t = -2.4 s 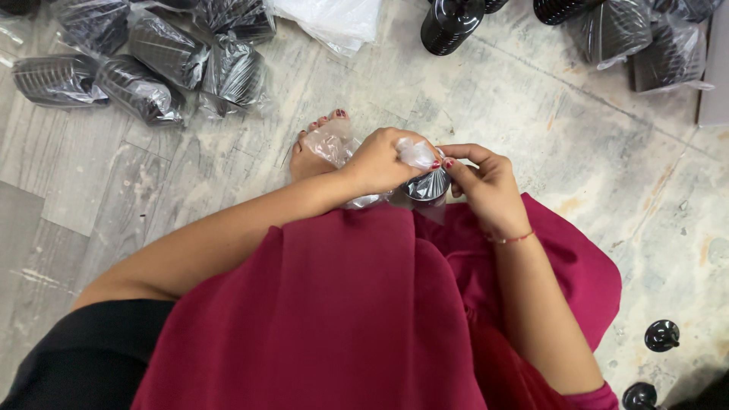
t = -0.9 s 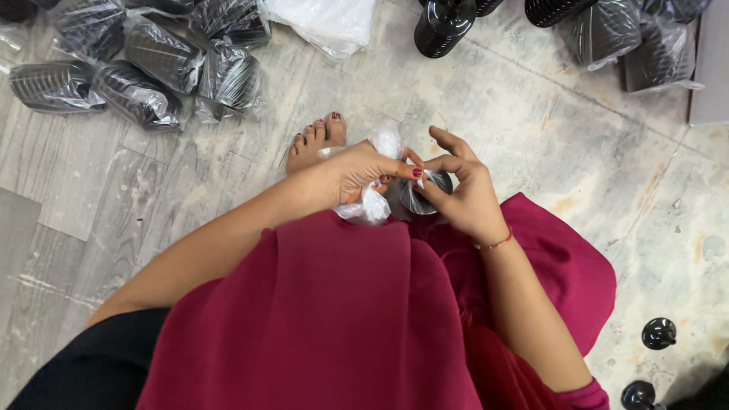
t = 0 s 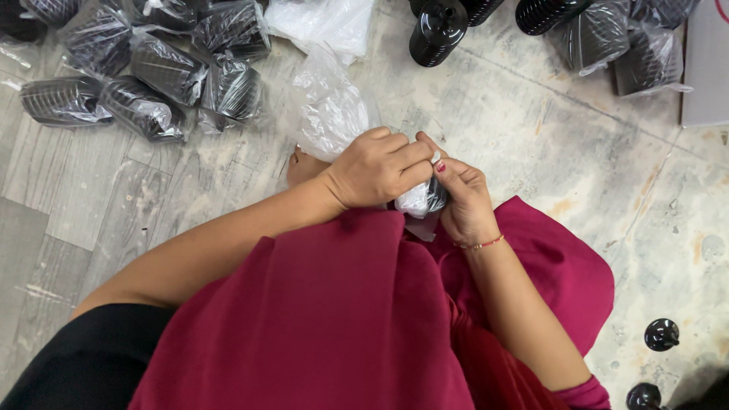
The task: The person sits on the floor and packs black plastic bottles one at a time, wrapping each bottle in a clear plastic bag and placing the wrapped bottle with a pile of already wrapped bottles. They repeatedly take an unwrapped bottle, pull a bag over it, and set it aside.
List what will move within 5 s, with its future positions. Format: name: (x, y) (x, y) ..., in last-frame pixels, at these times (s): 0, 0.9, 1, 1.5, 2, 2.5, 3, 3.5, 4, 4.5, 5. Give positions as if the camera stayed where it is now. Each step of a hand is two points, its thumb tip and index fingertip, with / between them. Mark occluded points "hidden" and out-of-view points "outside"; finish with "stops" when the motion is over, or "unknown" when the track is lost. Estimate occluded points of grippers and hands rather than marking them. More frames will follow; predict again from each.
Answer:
black ribbed plastic bottle in clear bag: (428, 196) (412, 182) (407, 190) (403, 195) (400, 195) (395, 196) (407, 189) (410, 188) (418, 189) (396, 157) (354, 126)
black ribbed plastic bottle: (436, 33) (436, 33) (436, 33) (436, 33) (436, 33) (436, 33) (436, 33) (436, 33) (436, 33) (436, 33) (423, 86)
bunch of clear plastic bags: (342, 120) (343, 149) (354, 173) (342, 174) (341, 172) (343, 177) (356, 185) (324, 126) (336, 131) (345, 135) (349, 134)
left hand: (422, 167)/(421, 167) (422, 167)/(420, 158) (421, 160)/(421, 160) (408, 177)/(414, 168) (412, 173)/(416, 173) (410, 172)/(411, 170) (404, 172)/(405, 166) (406, 155)/(420, 146) (408, 160)/(422, 154) (382, 122)/(374, 104) unknown
right hand: (441, 163)/(424, 165) (435, 149)/(431, 149) (432, 151)/(427, 150) (426, 169)/(426, 168) (421, 171)/(413, 159) (420, 171)/(420, 164) (402, 198)/(406, 154) (407, 182)/(410, 145) (434, 163)/(430, 165) (440, 152)/(437, 154) (420, 102)/(435, 57)

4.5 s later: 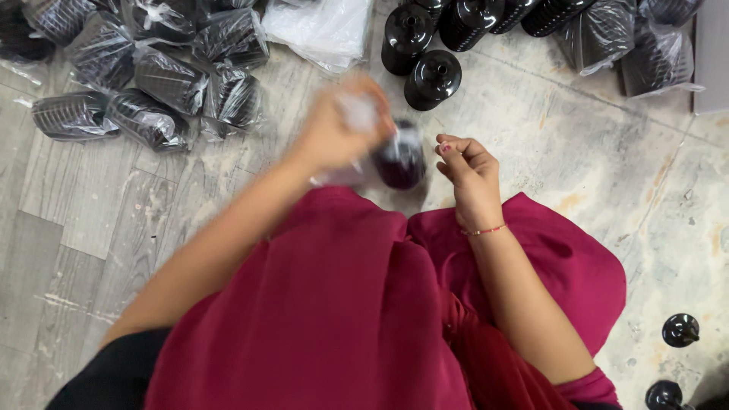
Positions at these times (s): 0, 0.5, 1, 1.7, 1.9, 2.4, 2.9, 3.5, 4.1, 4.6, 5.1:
black ribbed plastic bottle in clear bag: (399, 157) (356, 128) (304, 93) stops
black ribbed plastic bottle: (433, 80) (423, 84) (415, 144) hidden hidden hidden hidden hidden (419, 162) (399, 174) (379, 210)
bunch of clear plastic bags: (347, 137) (351, 136) (354, 135) (405, 161) (408, 167) (401, 183) (386, 165) (367, 210) (391, 198) (388, 203) (333, 186)
right hand: (444, 150)/(441, 152) (422, 100)/(435, 55) (411, 157)/(413, 127) (442, 147)/(448, 146) (461, 141)/(467, 137) (452, 145)/(449, 141) (454, 149)/(448, 153) (522, 184)/(514, 179) (451, 123)/(455, 130) (422, 140)/(419, 136) (422, 161)/(397, 163)

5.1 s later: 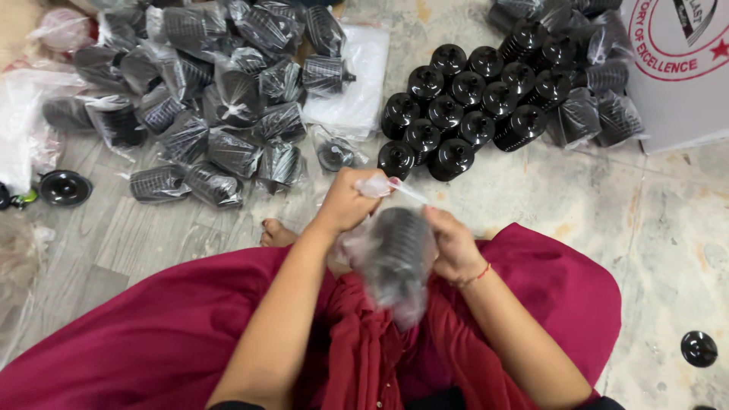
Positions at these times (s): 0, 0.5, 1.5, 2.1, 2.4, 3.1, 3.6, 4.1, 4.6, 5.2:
black ribbed plastic bottle: (398, 251) (400, 177) (407, 171) (402, 219) (395, 243) (400, 251) (402, 235) (403, 241) (395, 239) (397, 248)
bunch of clear plastic bags: (355, 233) (269, 163) (307, 143) (299, 209) (353, 260) (360, 272) (347, 255) (351, 264) (363, 271) (360, 271)
left hand: (393, 190)/(393, 190) (355, 206)/(362, 207) (374, 178)/(386, 165) (385, 218)/(387, 207) (398, 223)/(405, 228) (389, 245)/(408, 234) (400, 248)/(410, 237) (396, 253)/(411, 249) (395, 233)/(395, 229) (398, 251)/(398, 243)
right hand: (430, 208)/(409, 212) (433, 220)/(435, 217) (443, 171)/(427, 156) (421, 195)/(425, 195) (417, 220)/(418, 222) (420, 238)/(417, 233) (416, 239)/(411, 232) (415, 238)/(409, 236) (413, 235)/(408, 226) (412, 251)/(405, 244)

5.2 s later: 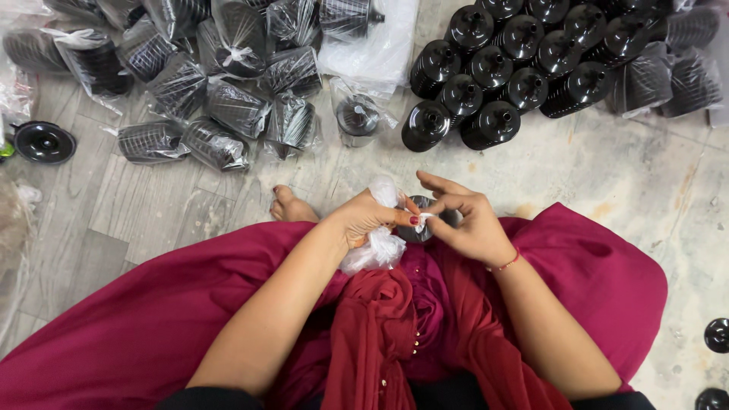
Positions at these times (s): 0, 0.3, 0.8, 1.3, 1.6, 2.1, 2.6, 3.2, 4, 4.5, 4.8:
black ribbed plastic bottle: (416, 220) (424, 214) (423, 212) (423, 196) (422, 197) (402, 219) (397, 228) (399, 227) (396, 225) (402, 219) (407, 221)
bunch of clear plastic bags: (374, 241) (348, 205) (336, 199) (325, 186) (334, 190) (360, 229) (342, 226) (350, 230) (355, 232) (364, 235) (364, 235)
left hand: (415, 222)/(415, 213) (416, 216)/(412, 206) (414, 210)/(420, 203) (419, 206)/(415, 199) (416, 218)/(418, 211) (402, 206)/(403, 204) (403, 231)/(403, 220) (402, 221)/(406, 216) (398, 228)/(405, 221) (397, 213)/(398, 204) (400, 220)/(398, 212)
right hand: (430, 223)/(423, 216) (427, 225)/(427, 222) (434, 206)/(428, 204) (442, 192)/(438, 194) (445, 184)/(443, 185) (427, 200)/(424, 204) (420, 215)/(415, 218) (419, 216)/(415, 209) (413, 220)/(409, 212) (416, 221)/(415, 213) (401, 236)/(398, 187)

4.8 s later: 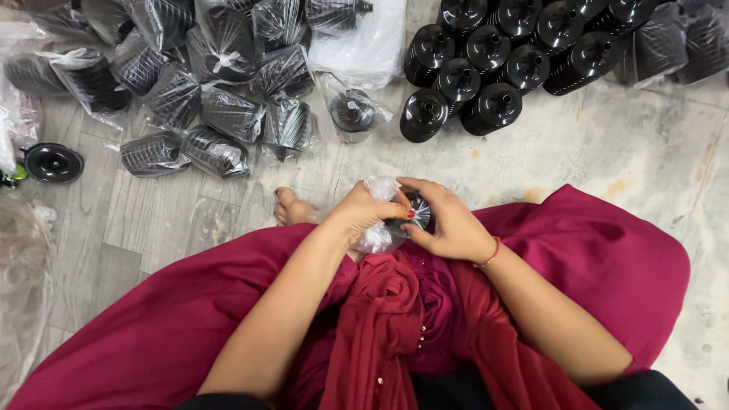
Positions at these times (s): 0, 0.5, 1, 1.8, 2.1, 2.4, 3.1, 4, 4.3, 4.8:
black ribbed plastic bottle: (413, 213) (420, 199) (400, 182) (412, 190) (422, 175) (277, 69) hidden hidden hidden hidden
black ribbed plastic bottle: (492, 109) (492, 109) (492, 109) (492, 109) (492, 109) (492, 109) (438, 168) (410, 172) stops
bunch of clear plastic bags: (371, 230) (333, 186) (333, 175) (339, 179) (356, 178) (225, 48) (352, 256) (379, 228) (399, 268) (408, 265)
left hand: (407, 212)/(405, 205) (409, 197)/(408, 195) (406, 200)/(405, 198) (410, 204)/(409, 201) (407, 202)/(406, 195) (259, 36)/(236, 30) (352, 192)/(361, 186) (362, 185)/(370, 161) (391, 205)/(397, 167) (397, 202)/(395, 187)
right hand: (409, 229)/(402, 180) (411, 224)/(417, 158) (424, 195)/(415, 184) (428, 195)/(423, 188) (452, 170)/(456, 165) (480, 138)/(505, 101) (441, 182)/(448, 149) (385, 263)/(382, 280) (422, 218)/(428, 198) (444, 196)/(440, 192)

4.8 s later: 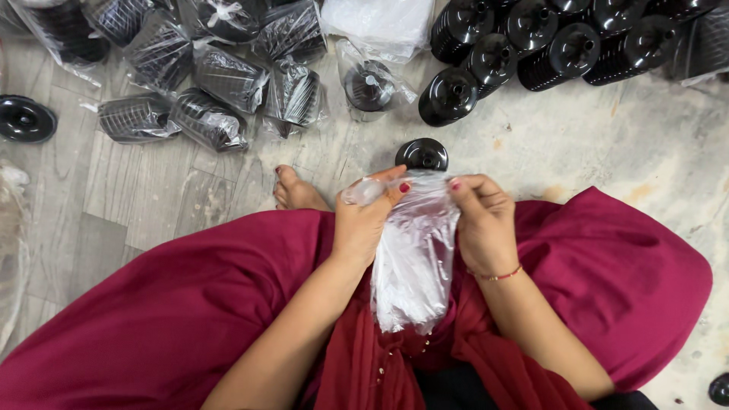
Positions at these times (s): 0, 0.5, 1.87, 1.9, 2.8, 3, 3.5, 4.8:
black ribbed plastic bottle: (421, 158) (421, 158) (424, 167) (424, 167) (445, 128) (450, 152) (430, 177) (431, 132)
bunch of clear plastic bags: (410, 253) (420, 257) (409, 215) (409, 215) (272, 178) (291, 181) (356, 223) (334, 220)
left hand: (404, 187)/(402, 169) (395, 184)/(388, 165) (401, 150)/(385, 146) (402, 148)/(386, 143) (363, 182)/(374, 182) (390, 171)/(401, 168) (414, 168)/(407, 144) (413, 170)/(407, 159)
right hand: (454, 185)/(450, 180) (462, 179)/(460, 174) (448, 136)/(446, 137) (448, 136)/(445, 136) (459, 195)/(464, 190) (478, 158)/(482, 157) (469, 167)/(472, 154) (465, 138)/(467, 145)

